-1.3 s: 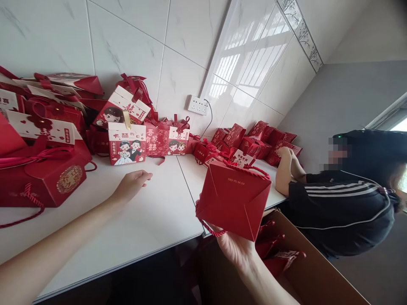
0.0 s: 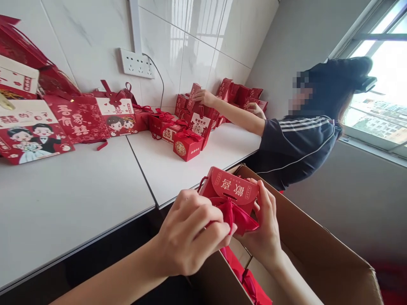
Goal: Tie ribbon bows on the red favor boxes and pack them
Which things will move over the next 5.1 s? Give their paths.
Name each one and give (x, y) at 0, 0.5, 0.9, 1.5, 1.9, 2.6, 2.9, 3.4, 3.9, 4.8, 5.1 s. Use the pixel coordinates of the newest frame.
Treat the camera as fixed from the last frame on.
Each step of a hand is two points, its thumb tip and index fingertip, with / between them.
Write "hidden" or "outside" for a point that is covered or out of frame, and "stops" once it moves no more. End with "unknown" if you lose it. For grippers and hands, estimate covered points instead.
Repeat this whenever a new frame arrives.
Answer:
red favor box with ribbon bow, gold lettering and cord handles: (229, 199) (255, 197) (268, 209) (230, 227) (220, 223) (160, 232) (160, 232) (213, 225) (209, 227) hidden hidden
left hand: (225, 222)/(222, 229) (215, 196)/(210, 202) (202, 212)/(203, 217) (202, 212)/(203, 219) (202, 213)/(203, 220) (109, 181)/(114, 186) (99, 168)/(104, 172) (114, 180)/(117, 183) (115, 178)/(116, 183) (99, 184)/(104, 184) (68, 176)/(77, 169)
right hand: (225, 219)/(262, 183) (250, 217)/(278, 182) (278, 210)/(260, 207) (232, 239)/(240, 222) (232, 229)/(229, 218) (166, 184)/(158, 186) (209, 189)/(208, 192) (223, 220)/(225, 217) (223, 224)/(219, 218) (166, 187)/(163, 197) (98, 181)/(93, 188)

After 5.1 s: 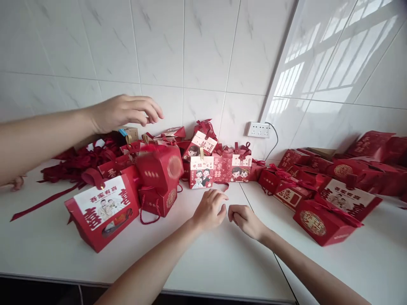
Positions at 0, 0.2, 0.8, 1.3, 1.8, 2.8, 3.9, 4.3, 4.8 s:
red hexagonal favor box with ribbon bow and gold emblem: (160, 168) (160, 168) (187, 210) (195, 205) (224, 188) (222, 196) (221, 194) stops
left hand: (223, 205)/(229, 202) (225, 207)/(232, 204) (205, 177)/(206, 179) (209, 186)/(205, 181) (220, 199)/(217, 193) (224, 201)/(212, 175) (218, 191)/(214, 195) (219, 189)/(214, 196) (216, 188)/(212, 195)
right hand: (240, 219)/(238, 225) (226, 201)/(226, 205) (224, 203)/(221, 202) (224, 201)/(220, 195) unknown

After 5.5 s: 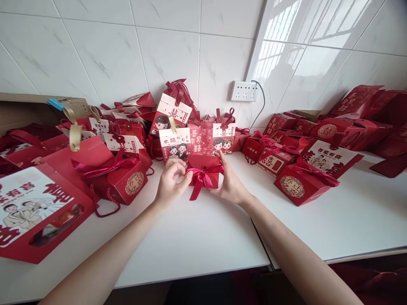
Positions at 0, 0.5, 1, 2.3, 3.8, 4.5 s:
left hand: (191, 173)/(184, 180) (203, 187)/(201, 193) (206, 191)/(204, 197) (208, 194)/(204, 200) stops
right hand: (205, 188)/(220, 150) (202, 189)/(224, 149) (201, 192)/(227, 150) (202, 195)/(228, 151) (201, 193)/(226, 151) (204, 191)/(223, 154)

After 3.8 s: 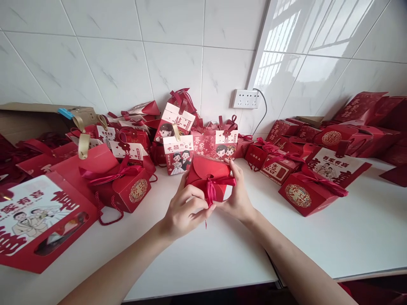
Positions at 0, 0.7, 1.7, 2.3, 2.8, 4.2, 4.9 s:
red hexagonal favor box with ribbon bow and gold emblem: (209, 180) (208, 183) (209, 182) (207, 180) (206, 179) (210, 184) (225, 175)
left hand: (212, 201)/(207, 208) (211, 204)/(206, 209) (209, 205)/(204, 209) (212, 202)/(208, 206) (211, 203)/(208, 208) (212, 212)/(209, 218) (199, 191)/(198, 178)
right hand: (205, 200)/(230, 158) (207, 198)/(227, 161) (207, 197)/(226, 161) (203, 202)/(226, 159) (203, 202)/(227, 160) (206, 206)/(237, 164) (232, 169)/(212, 171)

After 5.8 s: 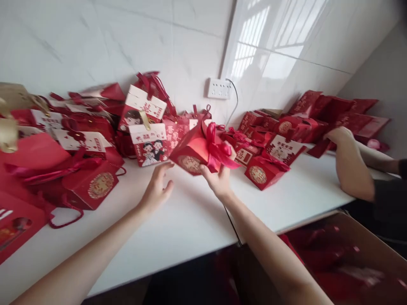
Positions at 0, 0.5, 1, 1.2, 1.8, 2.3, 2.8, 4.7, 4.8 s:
red hexagonal favor box with ribbon bow and gold emblem: (199, 151) (376, 287) outside outside outside hidden hidden hidden hidden
bride-and-groom favor box with gold loop handle: (150, 144) (150, 144) (150, 144) (150, 144) (150, 144) (150, 144) (150, 148) (191, 176) (191, 178)
left hand: (173, 180)/(176, 167) (186, 192)/(190, 186) (189, 195)/(190, 190) (191, 196)/(190, 188) (189, 193)/(190, 188) (180, 195)/(188, 195) (150, 168)/(143, 152) (175, 200)/(177, 172) (176, 203)/(181, 174)
right hand: (204, 165)/(221, 143) outside outside outside outside (257, 225)/(254, 224) (177, 161)/(178, 169) (202, 163)/(200, 159) (197, 165)/(200, 163)

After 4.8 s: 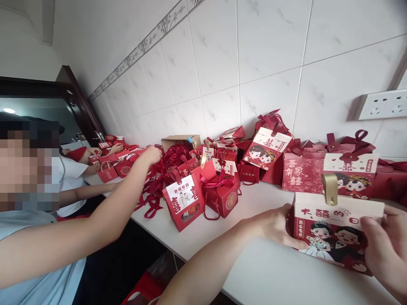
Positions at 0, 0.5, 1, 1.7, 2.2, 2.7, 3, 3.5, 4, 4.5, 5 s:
bride-and-groom favor box with gold loop handle: (335, 230) (314, 237) (331, 237) (327, 239) (326, 239) (325, 242) (325, 244) (323, 243) (324, 242) (329, 231) (331, 203)
left hand: (313, 253)/(319, 217) (303, 204)/(294, 202) (318, 219)/(313, 213) (313, 217)/(325, 203) (314, 213)/(321, 204) (318, 213)/(306, 194) (316, 213)/(306, 206) (317, 213)/(313, 213) (317, 212)/(313, 214) (313, 216)/(301, 192) (314, 220)/(295, 184)
right hand: (355, 215)/(360, 214) (331, 223)/(334, 224) (337, 225)/(341, 223) (328, 222)/(340, 220) (334, 222)/(335, 213) (330, 217)/(339, 209) (330, 217)/(341, 217) (333, 218)/(341, 216) (336, 219)/(340, 216) (354, 209)/(358, 210) (389, 196)/(381, 191)

